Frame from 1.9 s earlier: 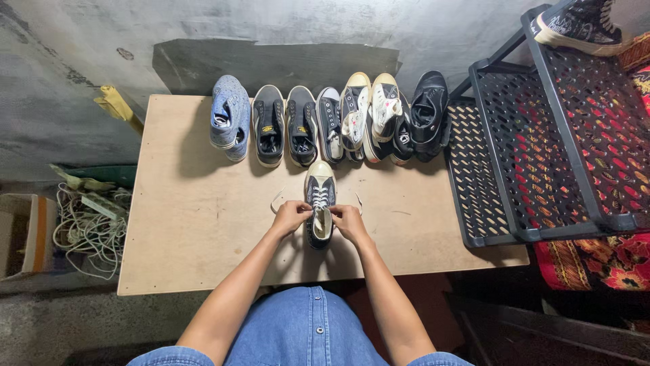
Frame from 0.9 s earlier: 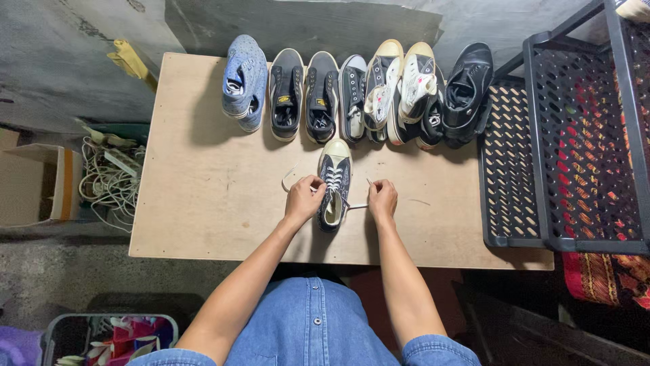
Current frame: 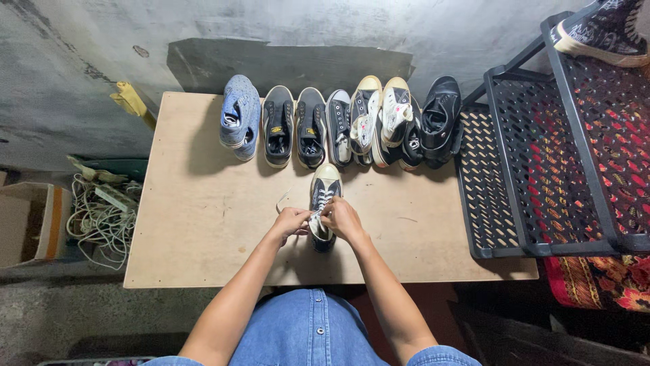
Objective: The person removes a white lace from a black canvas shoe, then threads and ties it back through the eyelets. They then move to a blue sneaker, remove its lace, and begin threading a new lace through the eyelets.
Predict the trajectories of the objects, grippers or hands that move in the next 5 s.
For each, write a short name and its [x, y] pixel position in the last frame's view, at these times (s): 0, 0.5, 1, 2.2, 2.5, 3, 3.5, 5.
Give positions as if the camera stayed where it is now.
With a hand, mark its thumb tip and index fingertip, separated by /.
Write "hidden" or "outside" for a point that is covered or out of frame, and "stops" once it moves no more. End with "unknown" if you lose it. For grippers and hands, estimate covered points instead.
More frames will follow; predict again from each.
white shoelace: [323, 205] [324, 206] [314, 211] [312, 215] [307, 220] [313, 213] [310, 207] [329, 210]
left hand: [311, 213]/[316, 217] [313, 218]/[315, 220] [255, 183]/[258, 182] [302, 231]/[302, 229] [291, 233]/[293, 230] [303, 209]/[306, 220] [299, 187]/[302, 189] [332, 216]/[332, 212]
right hand: [320, 218]/[323, 215] [320, 223]/[320, 218] [330, 224]/[336, 199] [313, 209]/[315, 202] [313, 213]/[308, 211] [314, 206]/[313, 201] [314, 210]/[313, 206] [342, 217]/[336, 215]

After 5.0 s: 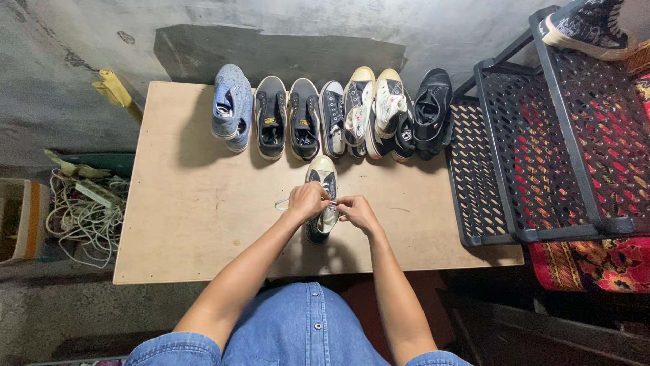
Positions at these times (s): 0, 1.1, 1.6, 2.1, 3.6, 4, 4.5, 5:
left hand: [328, 204]/[327, 200] [322, 213]/[322, 192] [319, 208]/[310, 183] [315, 207]/[307, 190] [316, 192]/[314, 191] [323, 209]/[315, 202] [306, 209]/[309, 206] [305, 206]/[308, 210]
right hand: [337, 205]/[331, 203] [349, 187]/[347, 186] [367, 182]/[380, 167] [354, 190]/[353, 190] [356, 194]/[360, 196] [348, 175]/[347, 171] [320, 201]/[321, 198] [314, 208]/[314, 203]

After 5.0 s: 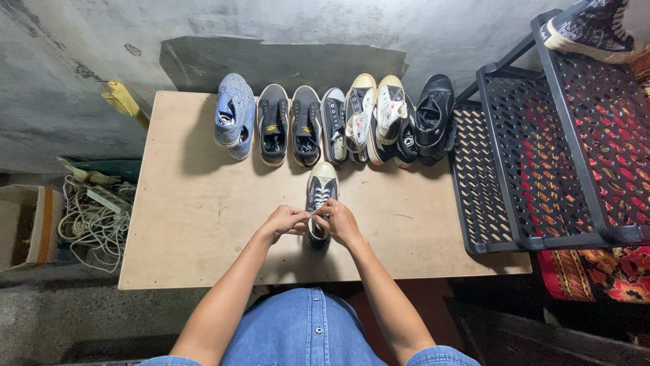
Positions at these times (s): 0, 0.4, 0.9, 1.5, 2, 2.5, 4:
white shoelace: [320, 202] [320, 206] [309, 211] [319, 203] [321, 204] [319, 205] [299, 204]
left hand: [307, 216]/[310, 219] [306, 214]/[308, 215] [270, 186]/[275, 186] [314, 216]/[313, 214] [311, 218]/[311, 208] [306, 222]/[307, 219] [285, 182]/[290, 181]
right hand: [315, 218]/[316, 214] [321, 224]/[319, 207] [326, 224]/[330, 197] [326, 223]/[331, 198] [327, 222]/[331, 200] [323, 214]/[326, 197] [301, 215]/[304, 212]

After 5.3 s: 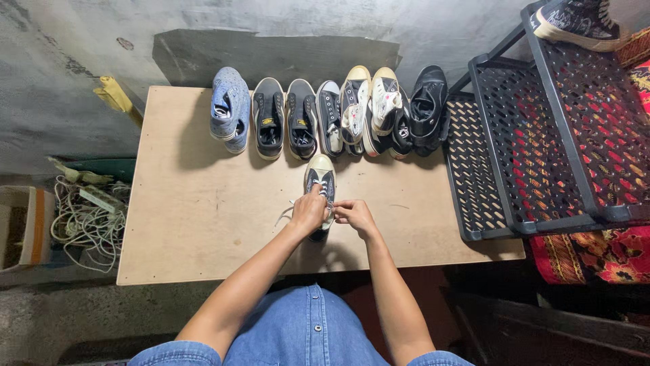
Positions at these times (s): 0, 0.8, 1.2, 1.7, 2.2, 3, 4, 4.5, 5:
left hand: [326, 209]/[321, 208] [321, 208]/[319, 183] [322, 206]/[313, 188] [313, 208]/[312, 204] [295, 199]/[294, 196] [315, 184]/[320, 173] [317, 199]/[314, 197] stops
right hand: [336, 208]/[332, 207] [353, 185]/[351, 184] [369, 179]/[377, 165] [334, 209]/[333, 207] [343, 203]/[342, 200] [321, 192]/[319, 193] [325, 198]/[323, 191] [328, 204]/[322, 197] [340, 181]/[333, 181]

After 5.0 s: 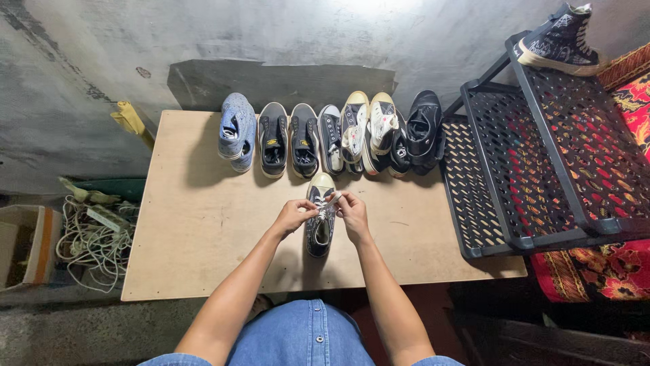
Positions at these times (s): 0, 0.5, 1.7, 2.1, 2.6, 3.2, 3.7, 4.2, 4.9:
left hand: [317, 213]/[317, 212] [299, 220]/[297, 211] [309, 211]/[310, 217] [314, 201]/[319, 205] [316, 213]/[318, 208] [316, 208]/[319, 203] [315, 210]/[318, 211] [316, 212]/[316, 212] [313, 215]/[317, 214]
right hand: [339, 195]/[333, 195] [349, 208]/[348, 208] [336, 215]/[333, 217] [337, 207]/[330, 206] [327, 210]/[329, 206] [323, 210]/[321, 208] [321, 212]/[321, 208] [321, 216]/[319, 209] [323, 218]/[320, 214]

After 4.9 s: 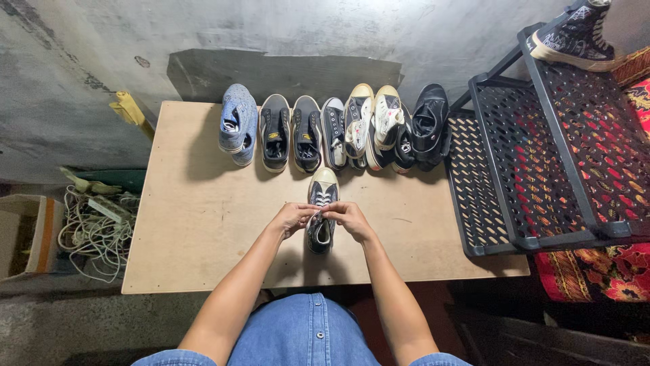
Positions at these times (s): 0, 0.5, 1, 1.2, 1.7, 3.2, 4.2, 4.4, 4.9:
black canvas high-top shoe with cream toe cap: [322, 210] [322, 210] [322, 210] [322, 210] [322, 210] [322, 210] [323, 205] [322, 203] [348, 198]
white shoelace: [321, 207] [322, 206] [321, 207] [321, 206] [324, 207] [324, 208] [324, 202] [324, 202] [346, 195]
left hand: [315, 212]/[320, 211] [317, 211]/[319, 212] [310, 211]/[312, 214] [308, 213]/[309, 215] [315, 212]/[316, 213] [304, 208]/[305, 210] [327, 203]/[312, 197] [332, 215]/[318, 206] [337, 210]/[336, 195]
right hand: [326, 215]/[323, 211] [324, 214]/[323, 208] [330, 212]/[331, 209] [333, 213]/[335, 210] [330, 216]/[329, 208] [338, 219]/[335, 211] [347, 207]/[346, 198] [340, 206]/[343, 201] [357, 192]/[356, 189]

